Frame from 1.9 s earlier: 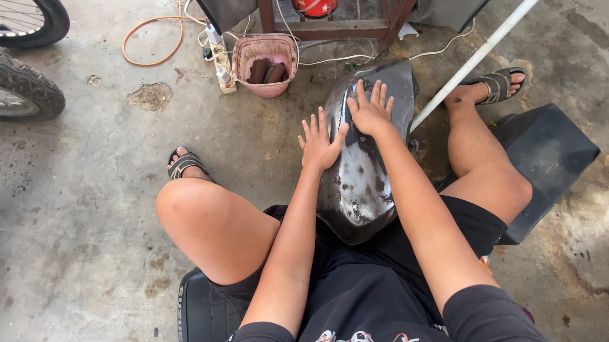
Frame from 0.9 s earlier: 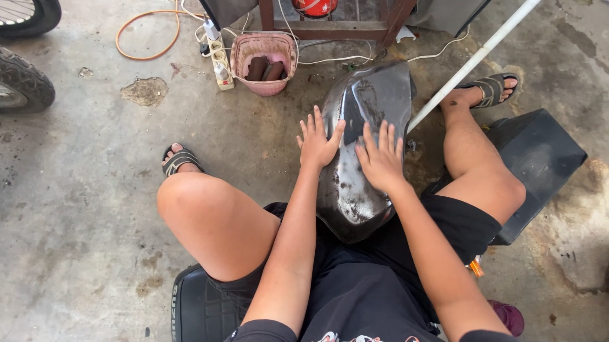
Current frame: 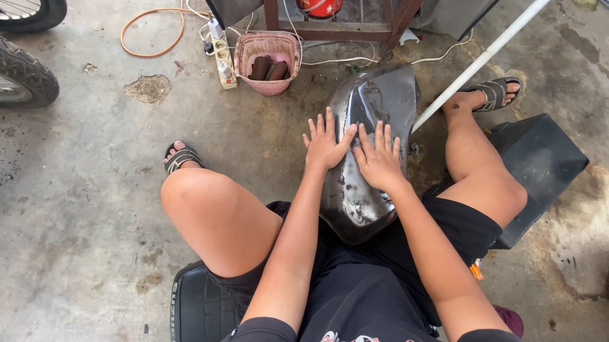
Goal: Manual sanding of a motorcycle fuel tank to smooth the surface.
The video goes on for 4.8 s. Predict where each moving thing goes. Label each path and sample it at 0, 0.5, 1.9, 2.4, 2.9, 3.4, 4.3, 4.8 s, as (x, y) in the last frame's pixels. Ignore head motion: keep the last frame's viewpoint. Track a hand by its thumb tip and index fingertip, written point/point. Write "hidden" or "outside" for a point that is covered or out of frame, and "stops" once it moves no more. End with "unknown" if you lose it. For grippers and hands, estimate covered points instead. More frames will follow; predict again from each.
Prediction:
left hand: (357, 127)/(330, 109) (340, 117)/(320, 105) (345, 117)/(322, 103) stops
right hand: (354, 146)/(360, 125) (348, 132)/(359, 109) (345, 115)/(357, 93) (342, 112)/(353, 90) (349, 154)/(360, 130) (341, 119)/(353, 99) (352, 156)/(362, 132) (338, 102)/(351, 82)

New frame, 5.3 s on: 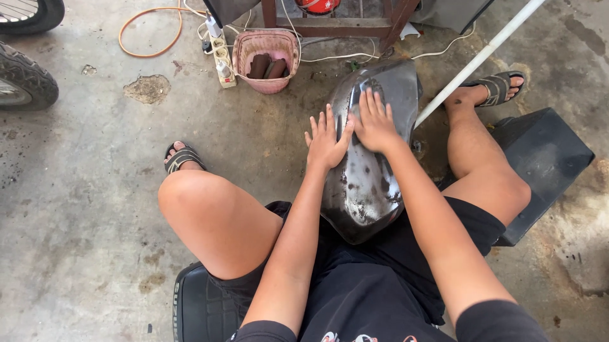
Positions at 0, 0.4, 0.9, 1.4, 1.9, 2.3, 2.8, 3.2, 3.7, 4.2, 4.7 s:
left hand: (354, 123)/(330, 107) (342, 118)/(316, 106) (348, 121)/(323, 106) (353, 120)/(328, 106) (350, 119)/(325, 104) (353, 122)/(328, 106) (348, 120)/(323, 106) (349, 122)/(326, 105) (347, 120)/(323, 106) (346, 116)/(322, 102) (350, 120)/(324, 103)
right hand: (348, 117)/(361, 93) (345, 128)/(356, 104) (338, 93)/(351, 73) (355, 138)/(364, 115) (346, 116)/(357, 94) (348, 130)/(354, 102) (346, 140)/(357, 117) (339, 100)/(352, 79) (346, 150)/(356, 125) (338, 103)/(350, 83) (339, 115)/(350, 91)

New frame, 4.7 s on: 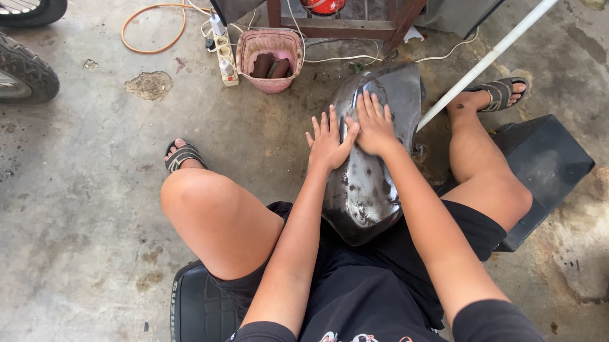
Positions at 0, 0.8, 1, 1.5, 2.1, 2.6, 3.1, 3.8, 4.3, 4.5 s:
left hand: (359, 126)/(333, 107) (357, 127)/(332, 109) (353, 125)/(329, 109) (353, 127)/(329, 111) (346, 126)/(321, 111) (346, 123)/(321, 108) (352, 126)/(328, 110) (349, 124)/(324, 110) stops
right hand: (347, 120)/(358, 96) (339, 114)/(351, 92) (338, 103)/(353, 83) (349, 136)/(357, 109) (350, 167)/(361, 139) (335, 112)/(349, 90) (346, 132)/(353, 106) (345, 149)/(356, 123) (344, 135)/(354, 108) (347, 167)/(358, 140)

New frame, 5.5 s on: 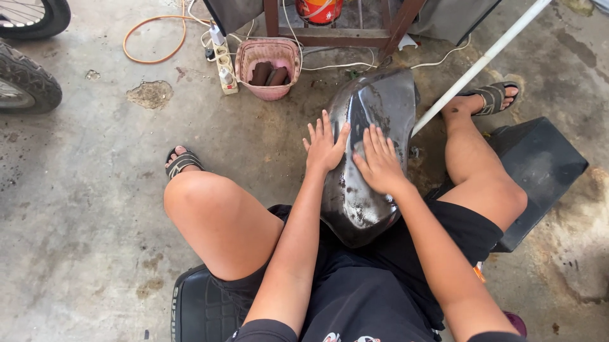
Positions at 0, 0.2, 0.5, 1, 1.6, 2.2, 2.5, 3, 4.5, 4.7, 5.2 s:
right hand: (354, 155)/(364, 131) (344, 110)/(357, 89) (345, 110)/(359, 90) (351, 129)/(362, 107) (354, 145)/(363, 123) (340, 100)/(353, 81) (357, 150)/(366, 129) (342, 100)/(354, 82) (349, 128)/(360, 108) (338, 98)/(350, 80) (356, 157)/(361, 134)

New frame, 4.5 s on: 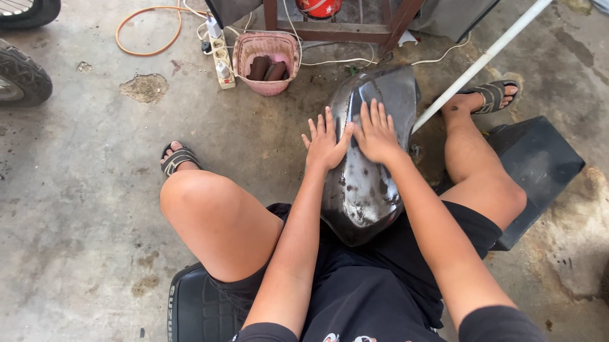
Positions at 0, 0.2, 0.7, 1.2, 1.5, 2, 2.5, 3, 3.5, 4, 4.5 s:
right hand: (352, 124)/(363, 104) (340, 94)/(353, 75) (359, 155)/(365, 131) (344, 94)/(353, 76) (358, 160)/(362, 136) (338, 98)/(345, 79) (355, 147)/(358, 125) (339, 113)/(345, 93) (344, 146)/(352, 119) (345, 139)/(356, 112) (346, 120)/(359, 95)

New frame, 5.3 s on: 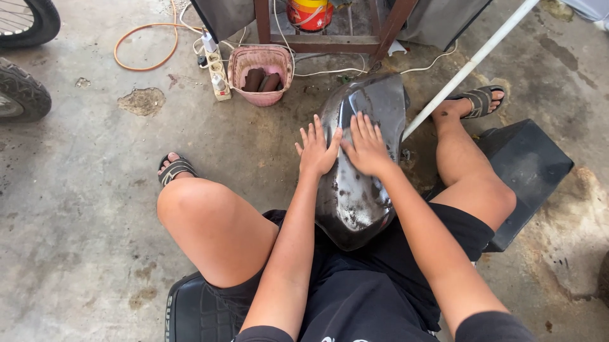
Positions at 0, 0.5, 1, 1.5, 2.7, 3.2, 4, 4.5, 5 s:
right hand: (340, 141)/(351, 117) (341, 148)/(351, 125) (332, 110)/(345, 91) (346, 169)/(356, 144) (333, 107)/(345, 88) (345, 167)/(353, 142) (343, 160)/(351, 137) (332, 107)/(344, 88) (352, 174)/(360, 148)

